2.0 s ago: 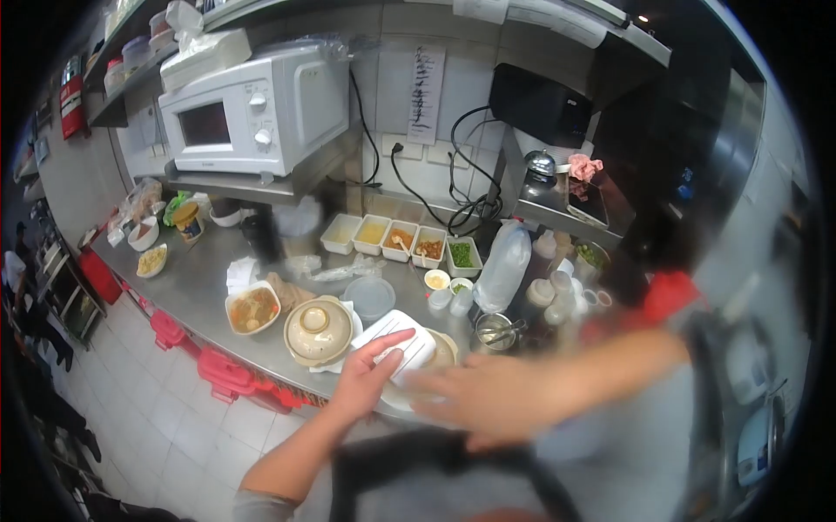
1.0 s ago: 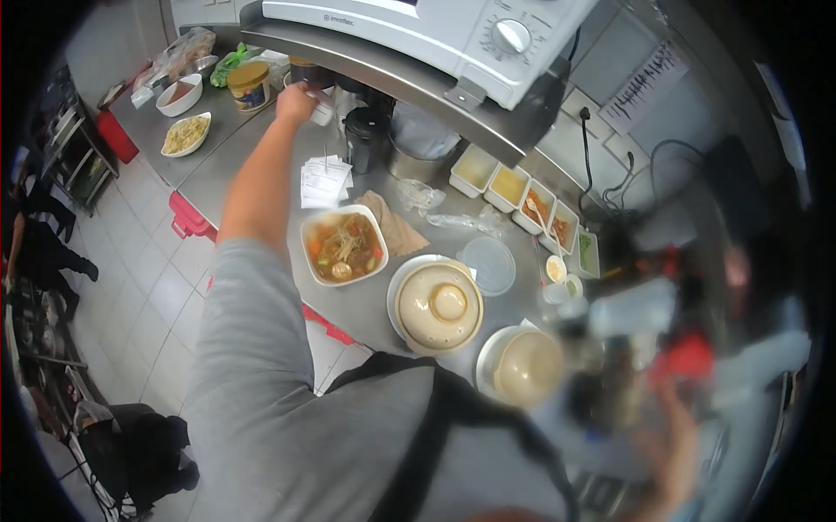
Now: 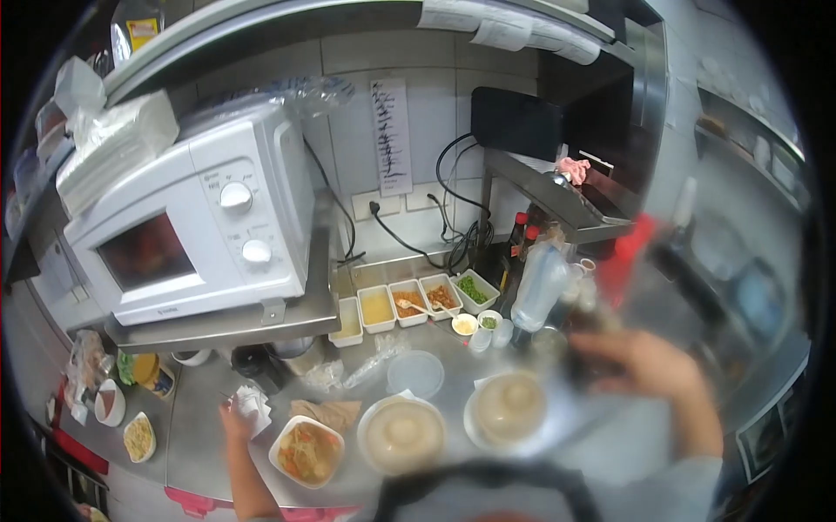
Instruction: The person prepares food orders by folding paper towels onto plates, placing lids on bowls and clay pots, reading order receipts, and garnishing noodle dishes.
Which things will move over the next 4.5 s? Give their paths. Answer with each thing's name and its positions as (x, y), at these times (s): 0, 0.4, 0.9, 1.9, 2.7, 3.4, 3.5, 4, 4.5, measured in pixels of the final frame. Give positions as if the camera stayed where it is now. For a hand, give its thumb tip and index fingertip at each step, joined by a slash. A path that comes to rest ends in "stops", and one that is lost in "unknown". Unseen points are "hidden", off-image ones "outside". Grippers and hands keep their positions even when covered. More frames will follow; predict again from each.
square white bowl of fried rice: hidden hidden (218, 409) (218, 409) (211, 412) (220, 428) (216, 425) stops
left hand: (252, 415)/(233, 395) (112, 481)/(49, 357) unknown

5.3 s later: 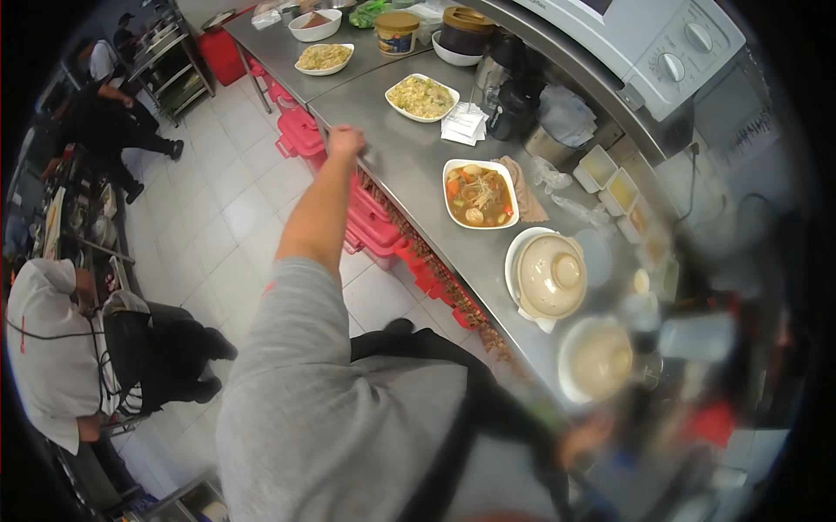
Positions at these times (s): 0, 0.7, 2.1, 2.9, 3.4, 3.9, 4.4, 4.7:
square white bowl of fried rice: (324, 57) (325, 59) (514, 486) (634, 476) (684, 442) stops
lidded beige clay pot on white plate: (600, 358) (600, 358) (600, 358) (592, 359) (580, 365) (564, 379) (566, 422) (611, 473)
left hand: (357, 130)/(352, 128) (329, 70)/(317, 69) (498, 475)/(514, 457) (568, 385)/(566, 364) (562, 395)/(545, 381) (546, 400)/(535, 389) (554, 435)/(552, 418) (604, 467)/(603, 450)
right hand: (600, 421)/(607, 418) (486, 386)/(491, 386) (489, 515)/(503, 502) (623, 492)/(625, 487) (654, 467)/(658, 461) (633, 490)/(635, 485) (604, 489)/(617, 465) (608, 516)/(649, 478)

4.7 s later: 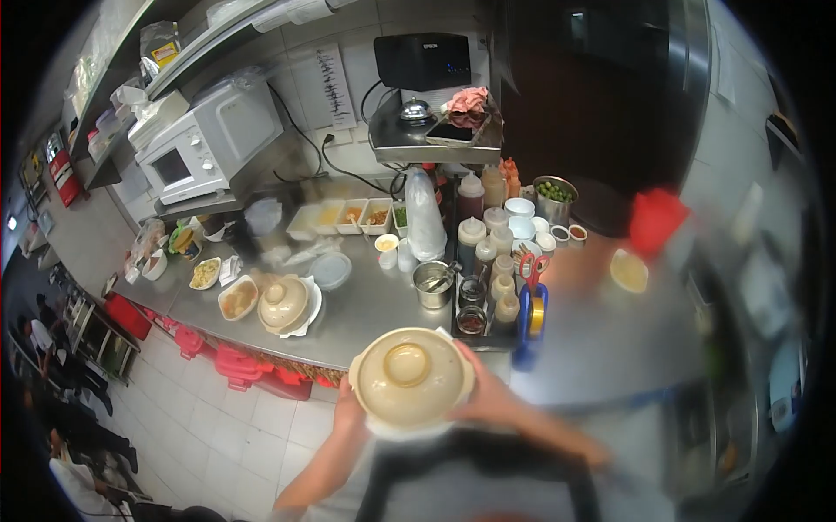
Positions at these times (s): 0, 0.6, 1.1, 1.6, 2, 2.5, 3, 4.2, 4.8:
lidded beige clay pot on white plate: (410, 377) (576, 341) (594, 345) (592, 318) (596, 288) stops
left hand: (371, 375)/(365, 365) (544, 328)/(544, 325) (563, 336)/(565, 334) (563, 314)/(557, 312) (600, 305)/(592, 297) (487, 324)/(507, 294) (365, 338)/(354, 311) (354, 329)/(352, 320) (352, 332)/(349, 323)
right hand: (446, 417)/(456, 342) (614, 379)/(625, 311) (629, 353)/(632, 321) (619, 324)/(622, 300) (638, 284)/(645, 272) (640, 197)/(646, 168) (407, 6)/(404, 1) (381, 317)/(376, 308) (381, 316)/(377, 308)

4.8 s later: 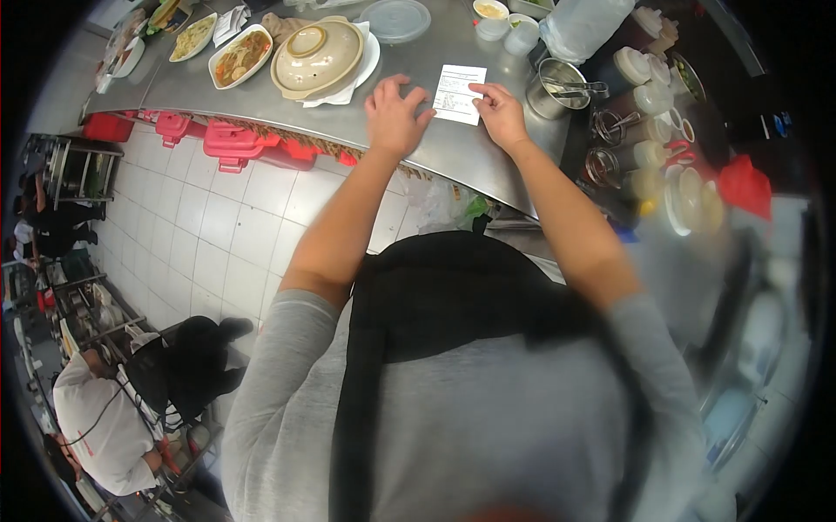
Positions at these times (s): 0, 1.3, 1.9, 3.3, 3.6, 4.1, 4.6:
left hand: (427, 113)/(428, 100) (417, 109)/(404, 95) (415, 107)/(401, 93) (415, 106)/(401, 92) (415, 107)/(403, 91) (425, 112)/(415, 80) (662, 180)/(655, 144)

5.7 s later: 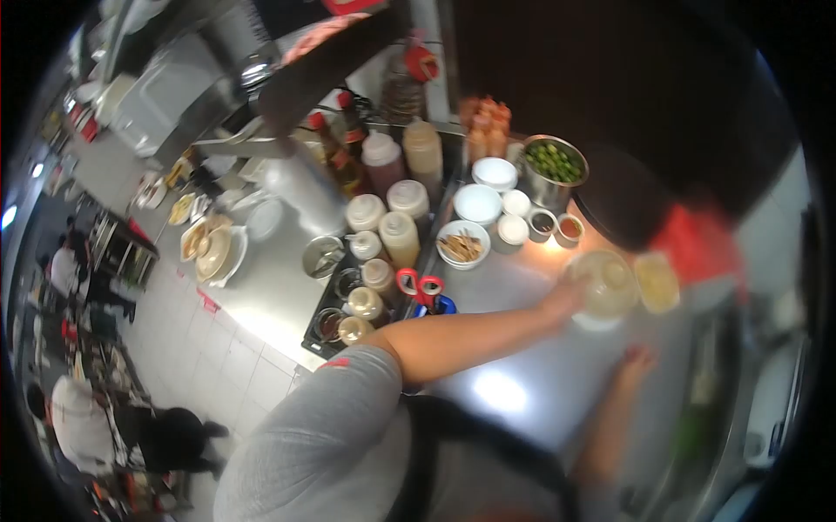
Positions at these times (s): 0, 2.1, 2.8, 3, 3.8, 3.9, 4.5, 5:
wooden clothespin: hidden hidden hidden (474, 239) (592, 221) (598, 232) (588, 236) hidden
left hand: (591, 271)/(585, 266) (178, 139)/(150, 108) (293, 297)/(276, 277) (298, 296)/(283, 277) (296, 294)/(287, 276) (296, 294)/(287, 276) (296, 294)/(287, 276) (293, 307)/(277, 284)
right hand: (644, 348)/(654, 348) (520, 423)/(544, 419) (478, 302)/(488, 290) (478, 243)/(481, 234) (596, 210)/(596, 205) (601, 220)/(600, 216) (613, 218)/(611, 211) (580, 335)/(589, 315)

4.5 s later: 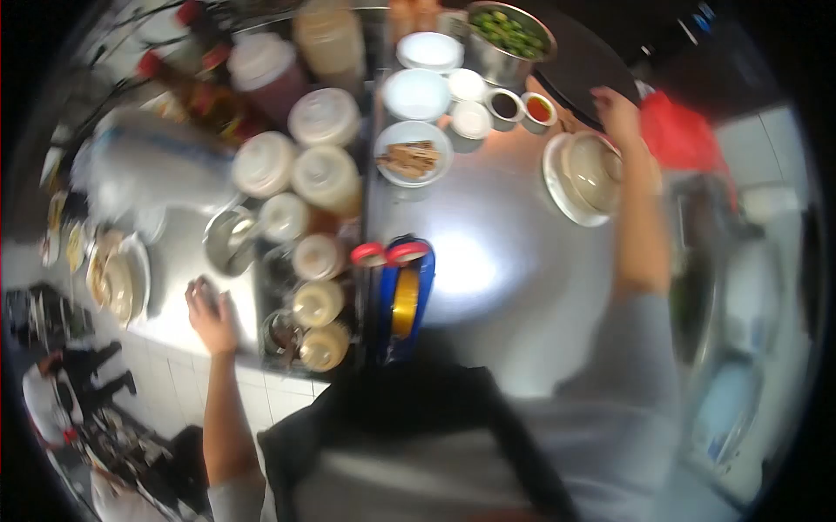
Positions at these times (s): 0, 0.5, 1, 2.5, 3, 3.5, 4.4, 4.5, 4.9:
left hand: (223, 296)/(203, 280) (227, 315)/(196, 298) (287, 453)/(280, 448) (100, 315)/(97, 306) (97, 304)/(97, 296) (101, 308)/(105, 301) (102, 306)/(107, 301) (98, 308)/(104, 301) (95, 309)/(99, 301)
right hand: (600, 104)/(594, 94) (657, 338)/(669, 312) (242, 514)/(207, 503) (143, 292)/(151, 276) (144, 295)/(149, 279) (165, 306)/(168, 290) (185, 314)/(180, 300) stops

